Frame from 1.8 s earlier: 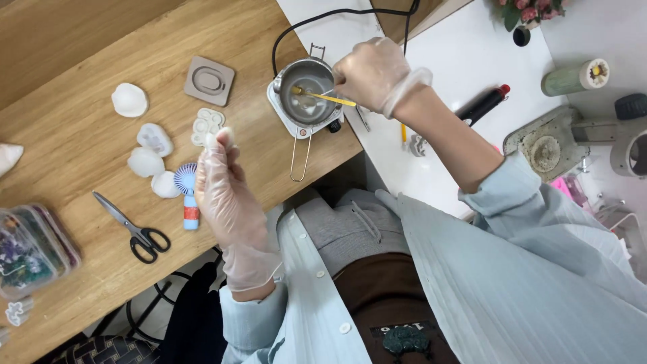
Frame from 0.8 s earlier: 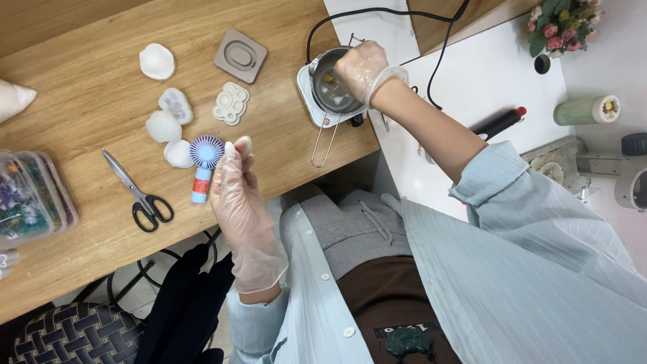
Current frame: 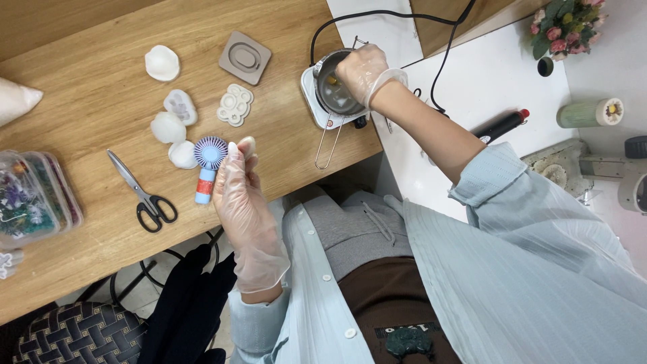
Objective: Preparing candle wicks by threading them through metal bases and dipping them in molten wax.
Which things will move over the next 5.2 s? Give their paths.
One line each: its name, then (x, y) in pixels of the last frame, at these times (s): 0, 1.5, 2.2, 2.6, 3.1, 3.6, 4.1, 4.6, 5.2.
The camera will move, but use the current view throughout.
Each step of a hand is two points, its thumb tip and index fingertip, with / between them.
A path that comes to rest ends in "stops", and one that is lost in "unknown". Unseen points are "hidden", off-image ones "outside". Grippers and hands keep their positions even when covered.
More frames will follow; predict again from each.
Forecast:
thin white candle wick: hidden (341, 81) (409, 77) (487, 73) (549, 86) (538, 157) (520, 257) (514, 337) outside
left hand: (233, 157)/(239, 146) (238, 148)/(245, 138) (273, 132)/(284, 126) (312, 113)/(323, 109) (378, 108)/(386, 109) (464, 112)/(477, 118) (513, 239)/(517, 230) (524, 326)/(527, 318) outside
right hand: (355, 83)/(358, 80) (354, 79)/(359, 76) (397, 81)/(390, 87) (492, 82)/(484, 93) (538, 109)/(541, 116) (535, 172)/(558, 174) (507, 266)/(544, 280) (493, 335)/(531, 357) outside

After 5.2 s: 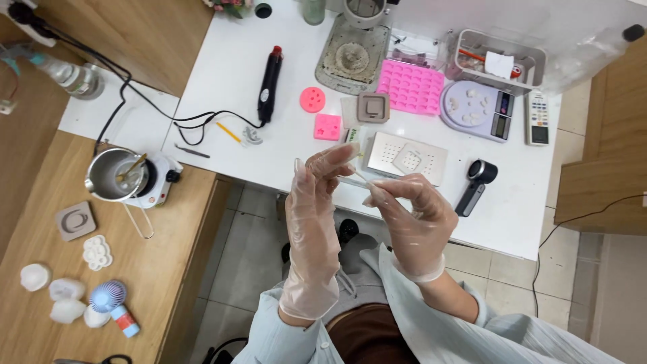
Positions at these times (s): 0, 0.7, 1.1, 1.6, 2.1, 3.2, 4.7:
thin white candle wick: (361, 176) (429, 129) (430, 111) (431, 108) (432, 109) (430, 106) (412, 123)
left hand: (298, 168)/(345, 153) (428, 113)/(434, 109) (430, 93)/(434, 88) (434, 83)/(441, 82) (434, 86)/(438, 85) (439, 104)/(442, 90) (402, 90)/(418, 96)
right hand: (373, 192)/(381, 185) (438, 148)/(428, 152) (432, 129)/(430, 128) (444, 129)/(430, 129) (431, 132)/(422, 129) (425, 133)/(429, 132) (415, 148)/(407, 156)

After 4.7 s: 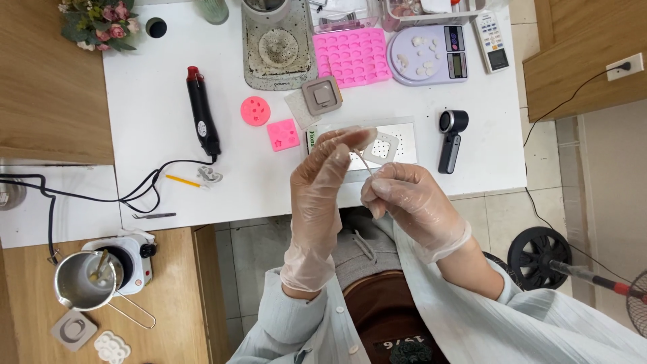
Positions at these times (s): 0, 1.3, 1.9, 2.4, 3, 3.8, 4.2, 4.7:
thin white candle wick: (365, 164) (346, 159) (348, 155) (365, 143) (403, 143) (423, 139) (416, 153) (385, 157)
left hand: (338, 147)/(359, 139) (331, 150)/(340, 138) (325, 141)/(345, 134) (348, 133)/(360, 127) (396, 142)/(400, 130) (414, 123)/(422, 117) (415, 135)/(425, 136) (363, 118)/(377, 120)
right hand: (379, 183)/(374, 190) (360, 169)/(353, 179) (366, 171)/(357, 178) (378, 161)/(378, 154) (404, 158)/(415, 147) (428, 157)/(441, 148) (419, 167)/(411, 167) (389, 174)/(382, 174)

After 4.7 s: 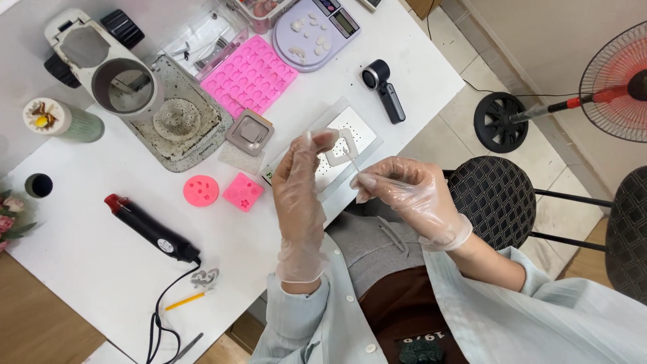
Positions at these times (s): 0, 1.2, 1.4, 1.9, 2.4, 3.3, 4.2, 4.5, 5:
thin white candle wick: (353, 164) (380, 146) (374, 131) (366, 133) (389, 123) (416, 122) (415, 120) (413, 120) (410, 103)
white rectangular frame-shaped mold: (340, 148) (340, 148) (340, 148) (352, 149) (380, 151) (415, 144) (420, 141) (418, 141) (386, 144)
left hand: (307, 144)/(322, 136) (367, 164)/(363, 161) (370, 158)/(325, 165) (377, 154)/(342, 140) (365, 157)/(349, 138) (412, 146)/(388, 124) (414, 144)/(396, 119) (413, 144)/(394, 120) (378, 149)/(356, 132)
right hand: (368, 179)/(359, 181) (391, 138)/(384, 140) (386, 127)/(380, 127) (378, 130)/(370, 127) (402, 116)/(393, 113) (430, 124)/(428, 111) (426, 123)/(426, 111) (423, 123)/(424, 110) (423, 101)/(416, 102)

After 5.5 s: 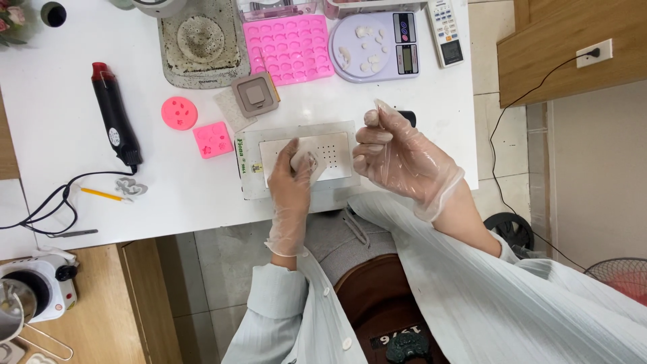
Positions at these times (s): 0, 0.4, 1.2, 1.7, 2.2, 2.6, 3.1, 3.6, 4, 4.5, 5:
thin white candle wick: hidden hidden (350, 157) (361, 171) (363, 166) (376, 172) (374, 172) (376, 170) (352, 186) (245, 264) (149, 342)
left hand: (306, 159)/(294, 139) (302, 155)/(296, 140) (347, 159)/(351, 172) (350, 171)/(352, 180) (350, 169)/(340, 174) (365, 178)/(351, 178) (381, 186)/(363, 173) (373, 180)/(363, 179) (347, 196)/(349, 199) (247, 273)/(246, 271) (151, 355)/(152, 354)
right hand: (386, 104)/(379, 124) (386, 106)/(376, 120) (361, 162)/(364, 148) (375, 178)/(376, 158) (370, 168)/(377, 148) (374, 183)/(381, 155) (375, 178)/(386, 154) (374, 175)/(387, 150) (355, 191)/(360, 171) (250, 254)/(238, 256) (161, 324)/(148, 332)

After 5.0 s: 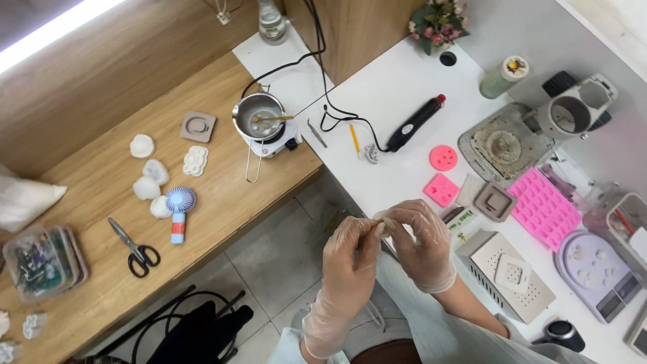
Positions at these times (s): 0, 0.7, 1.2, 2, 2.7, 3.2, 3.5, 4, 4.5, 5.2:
thin white candle wick: (380, 221) (269, 150) (230, 96) (250, 110) (228, 87) (225, 82) (231, 84) (225, 82) (228, 87) (230, 94)
left hand: (381, 229)/(378, 229) (263, 158)/(275, 159) (233, 102)/(244, 116) (250, 113)/(256, 126) (220, 90)/(229, 103) (223, 86)/(231, 94) (230, 92)/(235, 104) (220, 87)/(229, 101) (223, 94)/(231, 108) (228, 101)/(232, 116)
right hand: (386, 221)/(388, 217) (283, 155)/(274, 143) (240, 99)/(234, 84) (255, 110)/(255, 100) (246, 69)/(239, 87) (231, 78)/(232, 83) (233, 81)/(238, 86) (229, 88)/(226, 72) (232, 94)/(227, 78) (234, 97)/(227, 84)

